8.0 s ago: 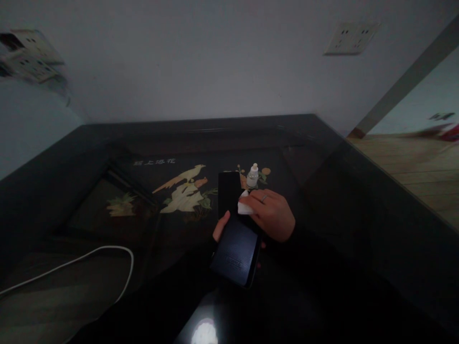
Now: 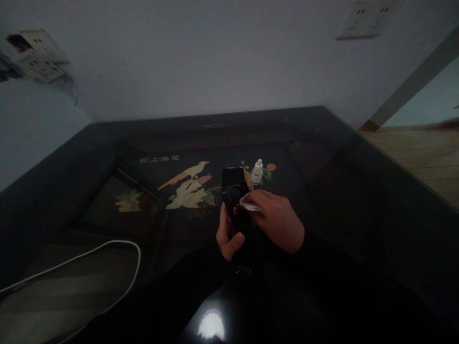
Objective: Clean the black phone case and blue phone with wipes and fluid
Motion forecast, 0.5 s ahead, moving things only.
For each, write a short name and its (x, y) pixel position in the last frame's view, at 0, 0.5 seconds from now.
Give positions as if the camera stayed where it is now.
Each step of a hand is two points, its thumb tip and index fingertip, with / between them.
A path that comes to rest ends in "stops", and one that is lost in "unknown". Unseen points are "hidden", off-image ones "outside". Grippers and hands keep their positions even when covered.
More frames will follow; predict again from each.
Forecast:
black phone case: (244, 229) (252, 237)
left hand: (240, 231)/(232, 197) (243, 239)/(244, 205)

